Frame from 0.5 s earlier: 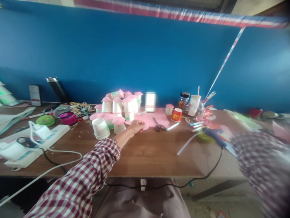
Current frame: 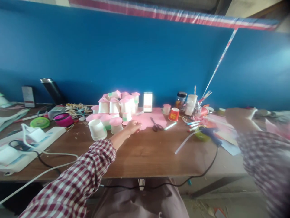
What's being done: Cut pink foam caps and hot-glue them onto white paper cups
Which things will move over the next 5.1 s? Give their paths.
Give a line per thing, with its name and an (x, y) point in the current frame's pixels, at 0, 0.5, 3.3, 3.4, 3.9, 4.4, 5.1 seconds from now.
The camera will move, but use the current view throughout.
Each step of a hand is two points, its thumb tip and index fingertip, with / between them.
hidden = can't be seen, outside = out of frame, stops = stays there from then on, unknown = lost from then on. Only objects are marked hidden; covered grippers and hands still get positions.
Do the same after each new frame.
white glue stick: (140, 113) (140, 113) (140, 113) (140, 113) (140, 113) (145, 116) (154, 120)
left hand: (143, 125)/(141, 125) (134, 127)/(137, 125) (156, 138)/(158, 129) (165, 143)/(169, 134) (168, 145)/(172, 139) (171, 149)/(172, 145) (165, 145)/(164, 147)

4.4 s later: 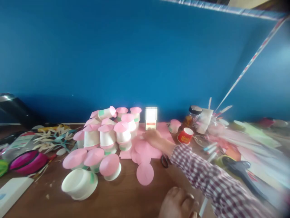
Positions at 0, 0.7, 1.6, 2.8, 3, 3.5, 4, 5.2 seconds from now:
white glue stick: (149, 141) (166, 157) (163, 157) (162, 164) (161, 165) (159, 165) hidden (157, 163)
small glue stick cap: hidden (169, 154) (166, 162) hidden hidden hidden hidden hidden
left hand: (196, 210)/(196, 203) outside (158, 175)/(156, 168) (164, 180)/(161, 171) (163, 179)/(161, 172) (162, 179)/(159, 169) (161, 177)/(159, 168) (161, 176)/(158, 170)
right hand: (144, 136)/(144, 139) (166, 168)/(166, 161) (159, 171)/(163, 169) (169, 167)/(167, 170) (167, 171)/(164, 170) (163, 173)/(162, 170) (162, 173)/(162, 170) (164, 170)/(162, 169)

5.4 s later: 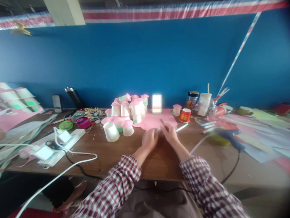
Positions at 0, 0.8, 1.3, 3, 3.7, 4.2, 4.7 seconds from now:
white glue stick: (159, 130) (159, 127) (159, 126) (149, 125) (154, 126) (163, 124) (164, 126)
pink foam circle: hidden hidden hidden (152, 136) (152, 136) (152, 136) (158, 140)
left hand: (159, 132)/(158, 131) (159, 130)/(159, 131) (159, 129)/(157, 127) (149, 123)/(150, 124) (155, 127)/(155, 126) (147, 130)/(148, 131) (155, 140)/(153, 139)
right hand: (161, 125)/(161, 128) (165, 122)/(163, 125) (166, 122)/(164, 124) unknown

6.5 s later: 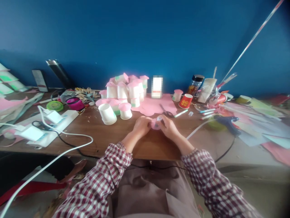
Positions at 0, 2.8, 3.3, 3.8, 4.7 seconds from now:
white glue stick: (158, 121) (162, 120) (162, 119) (164, 119) hidden
right hand: (157, 121)/(157, 122) (160, 118)/(161, 121) (160, 119)/(161, 121) (162, 117)/(163, 119) (174, 116)/(176, 114)

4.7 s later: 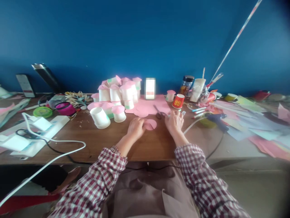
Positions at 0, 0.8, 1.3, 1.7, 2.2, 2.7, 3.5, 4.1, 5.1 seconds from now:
pink foam circle: (150, 124) (150, 119) (152, 119) (153, 118) (152, 118) (152, 117) (152, 117) (150, 115) (148, 116)
left hand: (145, 125)/(147, 120) (148, 118)/(146, 116) (150, 119)/(148, 120) (150, 119)/(148, 120) (150, 119)/(148, 120) (150, 119)/(148, 119) (151, 121)/(149, 120) (152, 120)/(149, 116) (150, 117)/(148, 114)
right hand: (167, 116)/(169, 114) (154, 118)/(156, 120) (154, 117)/(156, 119) (154, 116)/(157, 118) (153, 116)/(157, 118) (153, 116)/(156, 118) (153, 117)/(157, 118) (152, 117)/(154, 118) (150, 119)/(152, 118)

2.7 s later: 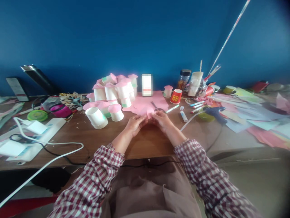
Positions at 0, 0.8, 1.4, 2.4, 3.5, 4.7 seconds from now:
pink foam circle: (150, 114) (150, 114) (147, 113) (145, 114) (144, 113) hidden
left hand: (147, 116)/(146, 117) (149, 118)/(146, 117) (149, 117)/(146, 113) (147, 114)/(145, 111) (149, 116)/(143, 109) (143, 113)/(140, 112)
right hand: (151, 113)/(154, 115) (150, 114)/(155, 115) (149, 114)/(152, 115) (148, 117)/(150, 115) (148, 117)/(150, 114) (138, 108)/(141, 102)

